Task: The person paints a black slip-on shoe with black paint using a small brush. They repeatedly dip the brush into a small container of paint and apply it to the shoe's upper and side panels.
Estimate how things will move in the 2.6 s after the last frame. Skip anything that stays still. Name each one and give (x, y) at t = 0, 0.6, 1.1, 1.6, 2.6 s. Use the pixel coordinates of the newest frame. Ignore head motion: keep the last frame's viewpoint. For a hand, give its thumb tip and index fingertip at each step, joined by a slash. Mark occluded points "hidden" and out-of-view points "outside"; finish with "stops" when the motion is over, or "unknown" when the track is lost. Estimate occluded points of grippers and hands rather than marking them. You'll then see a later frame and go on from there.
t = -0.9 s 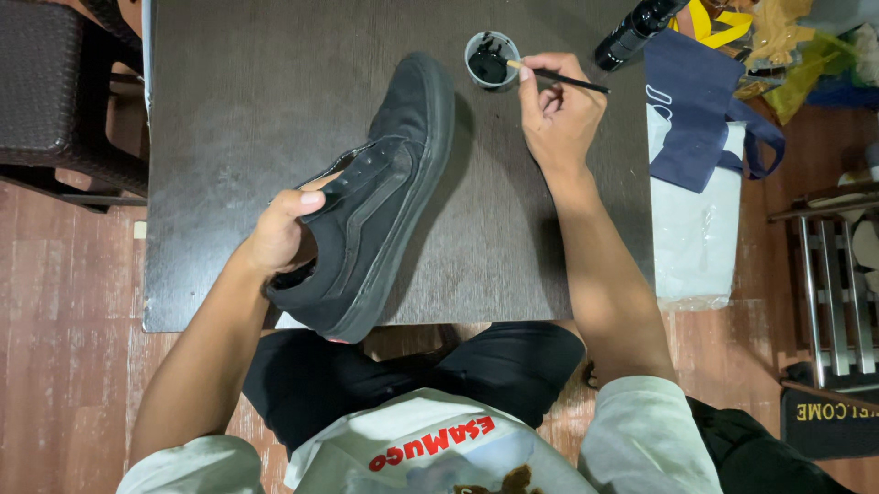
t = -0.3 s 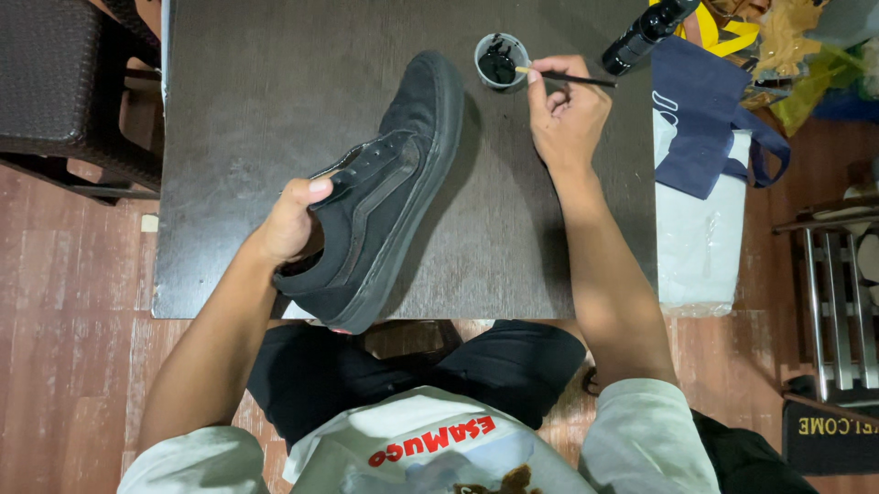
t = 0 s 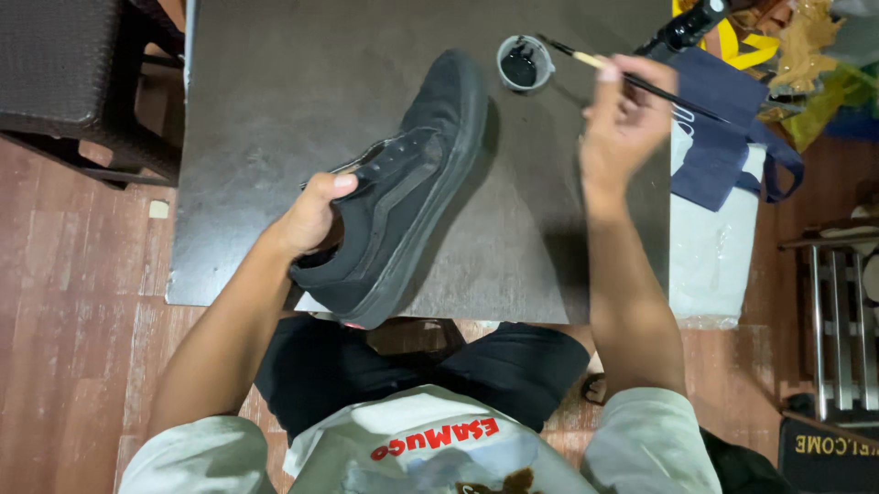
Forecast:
small black paintbrush: (635, 81) (516, 231) (498, 234) (500, 231) (515, 224)
left hand: (354, 181)/(404, 171) (363, 197)/(396, 200) (369, 198)/(401, 204) (368, 200)/(400, 202) (364, 192)/(385, 205)
right hand: (612, 66)/(620, 65) (469, 240)/(488, 240) (447, 241)/(463, 244) (446, 236)/(462, 237) (464, 222)/(479, 224)

